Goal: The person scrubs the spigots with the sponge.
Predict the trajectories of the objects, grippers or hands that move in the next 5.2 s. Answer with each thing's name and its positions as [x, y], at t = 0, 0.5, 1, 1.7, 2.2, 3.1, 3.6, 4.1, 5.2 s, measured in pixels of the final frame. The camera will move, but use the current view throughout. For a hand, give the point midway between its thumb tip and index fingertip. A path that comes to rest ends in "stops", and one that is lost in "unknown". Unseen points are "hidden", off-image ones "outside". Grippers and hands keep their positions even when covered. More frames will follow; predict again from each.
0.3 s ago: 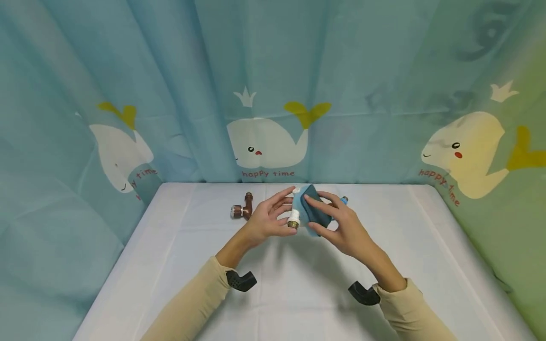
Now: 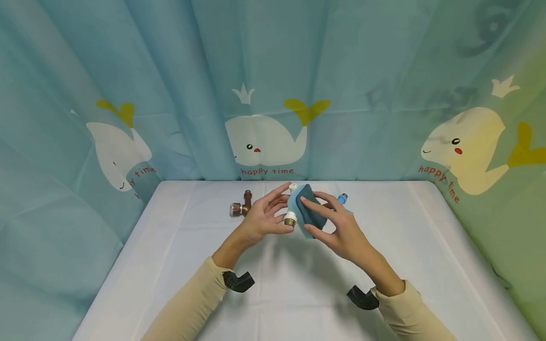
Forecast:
white spigot: [291, 212] [293, 210] [283, 200] [287, 208] [288, 207] [287, 214] [287, 209] [286, 206] [283, 226]

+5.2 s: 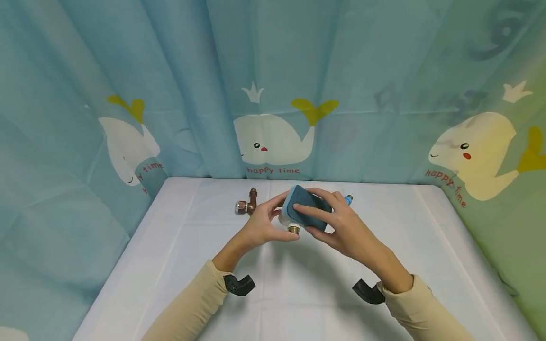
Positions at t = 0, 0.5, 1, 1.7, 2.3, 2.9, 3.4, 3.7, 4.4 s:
blue sponge: [305, 208] [317, 197] [309, 213] [313, 211] [312, 207] [318, 215] [325, 220] [329, 223] [332, 226]
white spigot: [290, 224] [296, 219] [293, 209] [292, 209] [291, 208] [286, 203] [277, 207] stops
left hand: [296, 214] [299, 216] [294, 208] [292, 209] [290, 209] [282, 202] [277, 202] [279, 202] [273, 196]
right hand: [304, 218] [311, 210] [311, 215] [312, 213] [308, 209] [314, 216] [323, 221] [327, 222] [331, 226]

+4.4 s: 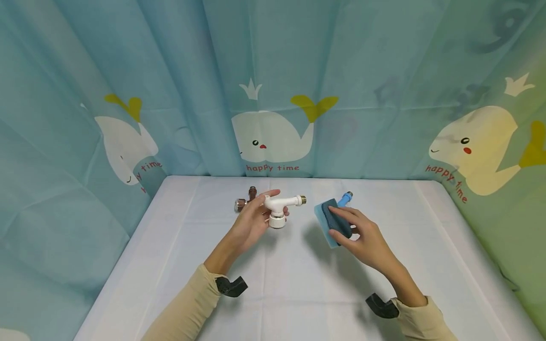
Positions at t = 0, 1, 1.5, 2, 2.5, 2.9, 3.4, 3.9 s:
blue sponge: [333, 223] [326, 218] [323, 219] [307, 215] [307, 211] [301, 215] [310, 213] [301, 210]
left hand: [273, 194] [275, 205] [282, 207] [284, 207] [284, 204] [283, 200] [286, 205] [288, 207]
right hand: [331, 223] [324, 220] [320, 220] [301, 218] stops

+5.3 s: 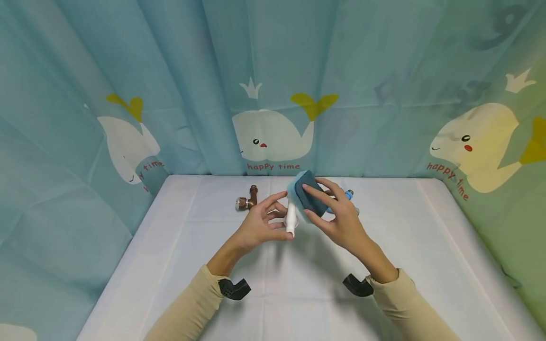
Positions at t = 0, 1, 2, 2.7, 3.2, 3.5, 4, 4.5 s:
blue sponge: [308, 195] [313, 189] [309, 193] [301, 205] stops
white spigot: [291, 217] [291, 220] [286, 205] [275, 193] [279, 197] [282, 201] [282, 201] [279, 197]
left hand: [290, 213] [291, 222] [286, 208] [273, 192] [276, 197] [279, 200] [279, 199] [275, 194]
right hand: [306, 202] [307, 197] [307, 194] [294, 210] [299, 205] [301, 206] [299, 207] [295, 211]

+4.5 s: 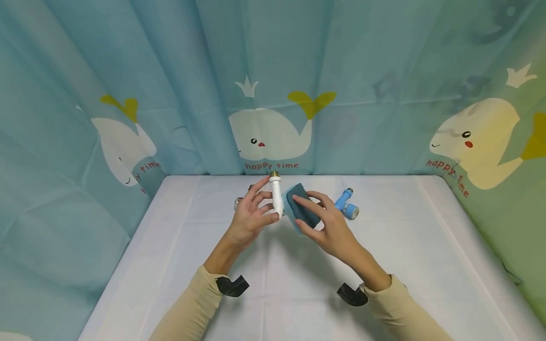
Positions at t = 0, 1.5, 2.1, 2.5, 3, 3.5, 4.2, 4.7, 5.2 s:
blue sponge: [302, 207] [304, 188] [301, 198] [297, 208] [294, 214] [313, 205] [305, 200] [305, 199] [306, 211]
white spigot: [277, 197] [288, 216] [281, 202] [279, 195] [280, 192] [276, 206] [280, 208] [284, 209] [278, 198]
left hand: [273, 195] [287, 215] [281, 201] [279, 198] [280, 204] [278, 203] [282, 211] [283, 209] [277, 193]
right hand: [294, 211] [300, 194] [297, 202] [294, 210] [292, 221] [309, 212] [298, 209] [299, 207] [302, 212]

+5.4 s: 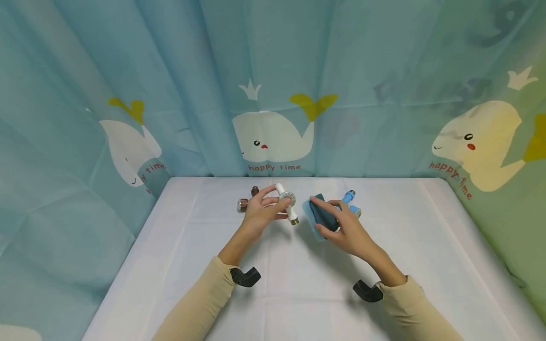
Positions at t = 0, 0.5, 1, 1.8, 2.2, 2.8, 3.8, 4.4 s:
blue sponge: [320, 217] [355, 215] [363, 216] [368, 222] [368, 225] [366, 229] [300, 207] [300, 206]
brown spigot: [247, 202] [247, 202] [247, 202] [247, 202] [257, 202] [260, 194] [279, 198] [279, 205]
left hand: [284, 192] [296, 190] [297, 190] [288, 191] [263, 204] [265, 197] [281, 200] [283, 206]
right hand: [314, 213] [352, 210] [362, 210] [367, 216] [367, 219] [364, 222] [296, 209] [293, 218]

